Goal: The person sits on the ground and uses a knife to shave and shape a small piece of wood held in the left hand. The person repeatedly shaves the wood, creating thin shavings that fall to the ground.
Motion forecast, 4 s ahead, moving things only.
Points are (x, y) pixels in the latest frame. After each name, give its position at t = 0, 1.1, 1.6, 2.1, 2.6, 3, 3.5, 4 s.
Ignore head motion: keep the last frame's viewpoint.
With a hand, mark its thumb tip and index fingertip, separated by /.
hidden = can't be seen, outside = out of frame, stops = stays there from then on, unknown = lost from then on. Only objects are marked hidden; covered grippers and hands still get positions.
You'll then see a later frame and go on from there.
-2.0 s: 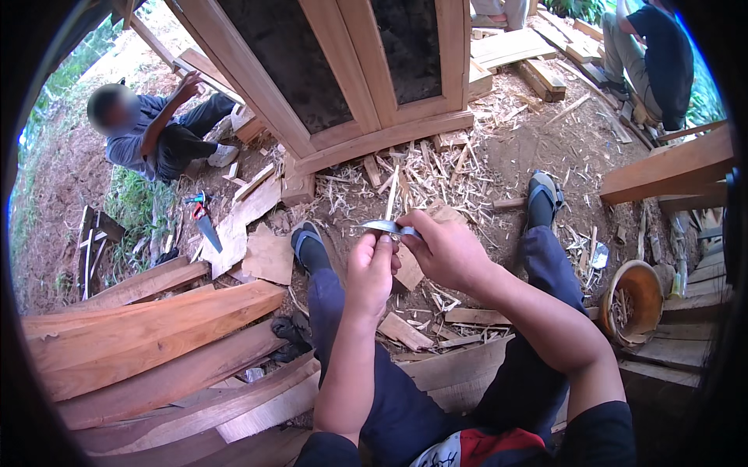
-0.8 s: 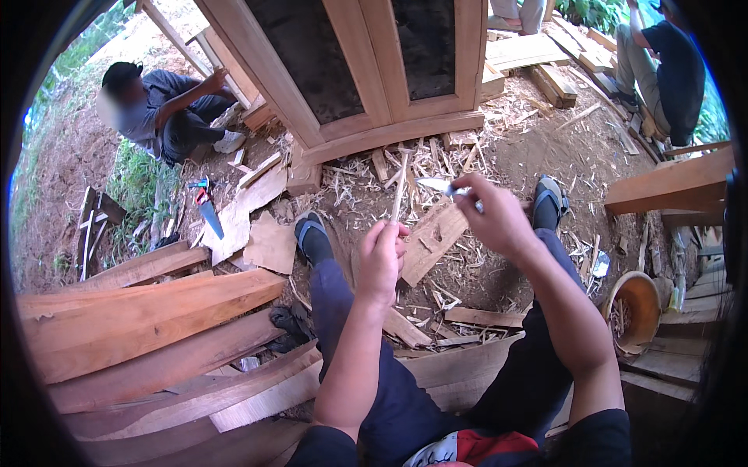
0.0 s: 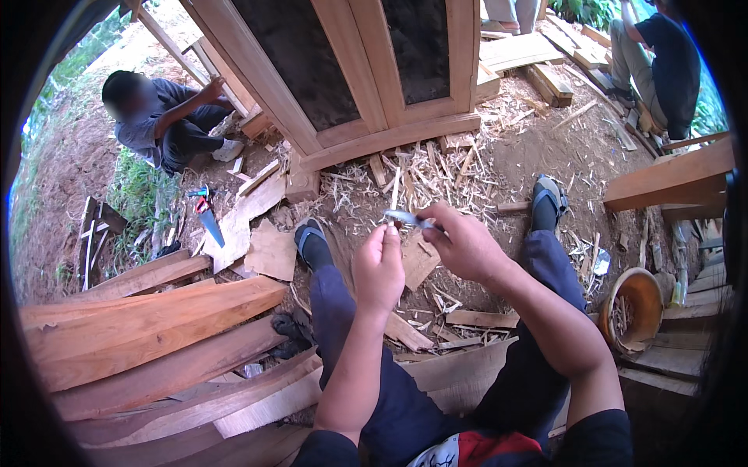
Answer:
carving knife with curved blade: (414, 221) (404, 211) (453, 145) (470, 155) (477, 166) (507, 142) (459, 193) (451, 166)
thin pale wooden stick: (394, 201) (399, 195) (451, 202) (448, 193) (467, 192) (502, 190) (437, 225) (438, 233)
left hand: (391, 228)/(402, 242) (405, 230)/(409, 221) (440, 242)/(446, 235) (444, 227)/(438, 226) (451, 222)/(452, 218) (350, 237)/(353, 234) (336, 266)/(331, 255) (400, 248)/(389, 229)
right hand: (424, 231)/(424, 216) (417, 219)/(421, 211) (463, 156)/(466, 152) (470, 157)/(469, 165) (483, 162)/(471, 164) (516, 138)/(506, 135) (452, 178)/(448, 162) (457, 184)/(451, 164)

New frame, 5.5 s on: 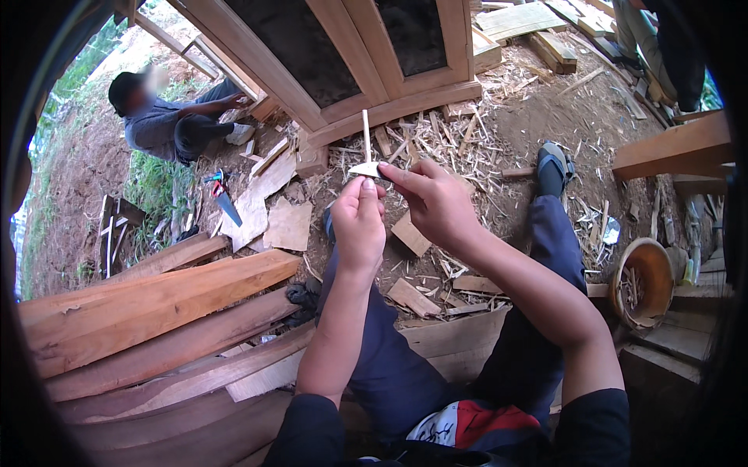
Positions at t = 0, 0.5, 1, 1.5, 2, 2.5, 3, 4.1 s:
carving knife with curved blade: (375, 170) (395, 175) (399, 195) (396, 191) (395, 194) (413, 190) (415, 194) (420, 202)
thin pale wooden stick: (367, 145) (364, 153) (384, 161) (373, 154) (368, 164) (397, 165) (390, 169) (401, 180)
left hand: (370, 181)/(383, 171) (364, 192)/(378, 187) (380, 196)/(383, 185) (369, 196)/(378, 193) (386, 195)/(383, 192) (414, 201)/(408, 203) (393, 195)/(398, 198) (401, 210)/(409, 218)
right hand: (407, 185)/(387, 164) (412, 192)/(401, 169) (409, 213)/(397, 186) (407, 207)/(398, 183) (411, 212)/(403, 186) (428, 206)/(417, 184) (425, 212)/(417, 190) (437, 216)/(421, 196)

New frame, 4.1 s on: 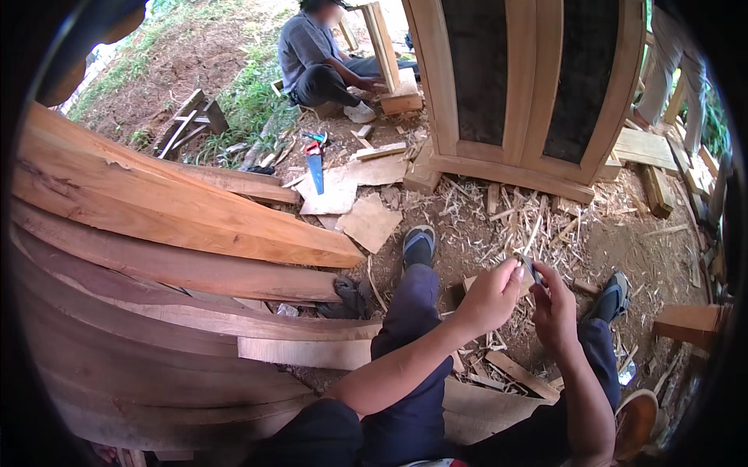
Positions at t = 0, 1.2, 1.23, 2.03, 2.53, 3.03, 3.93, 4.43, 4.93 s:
carving knife with curved blade: (532, 269) (533, 237) (524, 246) (525, 229) (503, 240) (507, 237) (506, 247) (536, 225) (514, 243)
thin pale wooden stick: (529, 243) (531, 221) (529, 222) (505, 216) (506, 217) (511, 220) (511, 220) (514, 227) (511, 219)
left hand: (520, 268)/(518, 277) (517, 255)/(525, 252) (517, 254)/(524, 251) (492, 240)/(500, 244) (494, 241)/(500, 258) (495, 247)/(504, 257) (499, 248)/(498, 270) (505, 255)/(513, 259) (500, 253)/(505, 261)
right hand: (538, 286)/(536, 264) (547, 263)/(543, 239) (541, 268)/(538, 243) (538, 249)/(534, 230) (515, 264)/(512, 242) (518, 265)/(515, 241) (518, 269)/(518, 253) (542, 246)/(543, 230) (524, 262)/(525, 244)

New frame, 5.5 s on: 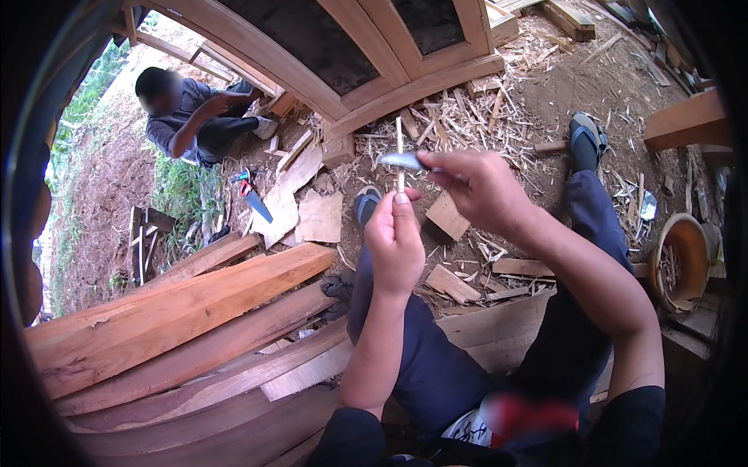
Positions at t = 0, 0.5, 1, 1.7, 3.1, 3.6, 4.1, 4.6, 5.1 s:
carving knife with curved blade: (409, 161) (399, 181) (396, 193) (405, 188) (405, 180) (413, 186) (420, 191) (416, 198) (413, 194)
thin pale wooden stick: (400, 152) (392, 156) (389, 163) (395, 166) (394, 157) (403, 155) (408, 155) (409, 159) (402, 157)
left hand: (401, 193)/(420, 196) (391, 192)/(409, 195) (389, 200)/(408, 203) (394, 205)/(412, 210) (396, 200)/(416, 205) (406, 197)/(419, 199) (411, 196)/(423, 206) (412, 198)/(420, 189) (403, 200)/(416, 191)
right hand: (435, 177)/(425, 159) (425, 194)/(415, 178) (424, 200)/(414, 183) (431, 195)/(419, 178) (428, 195)/(416, 175) (434, 205)/(422, 184) (442, 208)/(428, 187) (440, 216)/(427, 193) (436, 210)/(429, 189)

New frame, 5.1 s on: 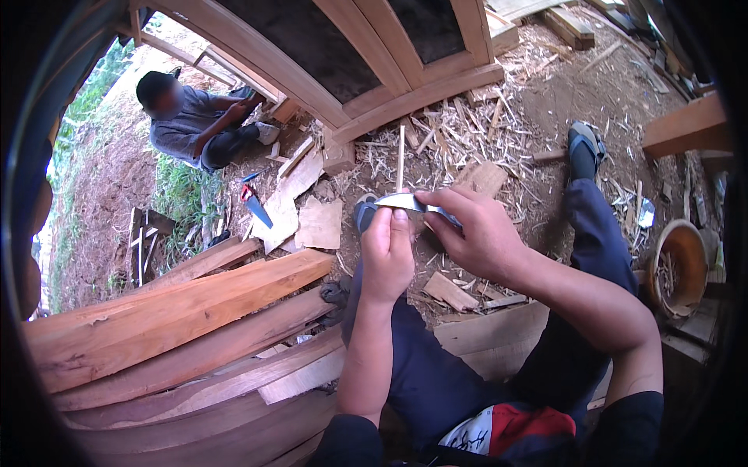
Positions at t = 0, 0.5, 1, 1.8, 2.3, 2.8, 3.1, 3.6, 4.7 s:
carving knife with curved blade: (410, 203) (403, 210) (464, 95) (426, 160) (426, 160) (435, 146) (443, 133) (487, 124) (407, 203)
thin pale wooden stick: (401, 166) (399, 167) (445, 184) (411, 176) (406, 178) (405, 179) (411, 180) (435, 192) (398, 175)
left hand: (400, 209)/(414, 199) (401, 212)/(411, 197) (431, 224)/(438, 205) (407, 212)/(424, 211) (383, 214)/(409, 223) (381, 213)/(408, 221) (383, 218)/(408, 230) (401, 226)/(423, 241) (384, 211)/(405, 215)
right hand: (433, 219)/(427, 198) (429, 221)/(415, 201) (475, 124)/(472, 112) (446, 179)/(440, 162) (449, 174)/(441, 155) (455, 166)/(448, 150) (456, 156)/(447, 142) (461, 153)/(461, 141) (436, 219)/(419, 193)

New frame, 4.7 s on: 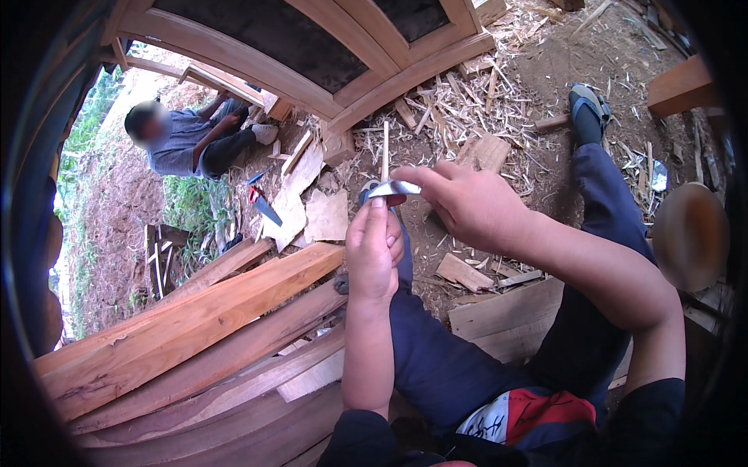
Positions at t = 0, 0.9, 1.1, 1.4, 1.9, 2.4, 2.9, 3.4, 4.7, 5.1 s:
carving knife with curved blade: (397, 188) (388, 189) (386, 195) (388, 163) (373, 202) (443, 97) (385, 209) (410, 123) (437, 146) (434, 169)
thin pale wooden stick: (386, 160) (383, 165) (383, 167) (392, 177) (370, 173) (376, 152) (383, 129) (390, 107) (421, 144) (411, 137)
left hand: (375, 199)/(398, 201) (386, 206)/(406, 209) (384, 209)/(400, 197) (393, 214)/(403, 198) (375, 210)/(392, 210) (426, 197)/(431, 191) (395, 216)/(405, 218) (391, 154)/(406, 146) (427, 192)/(455, 200) (419, 190)/(447, 196)
right hand: (430, 201)/(409, 176) (414, 202)/(408, 187) (411, 206)/(407, 192) (414, 181)/(406, 168) (397, 208)/(387, 197) (446, 98)/(425, 81) (396, 208)/(376, 201) (441, 142)/(410, 118) (465, 163)/(431, 140) (470, 181)/(428, 159)

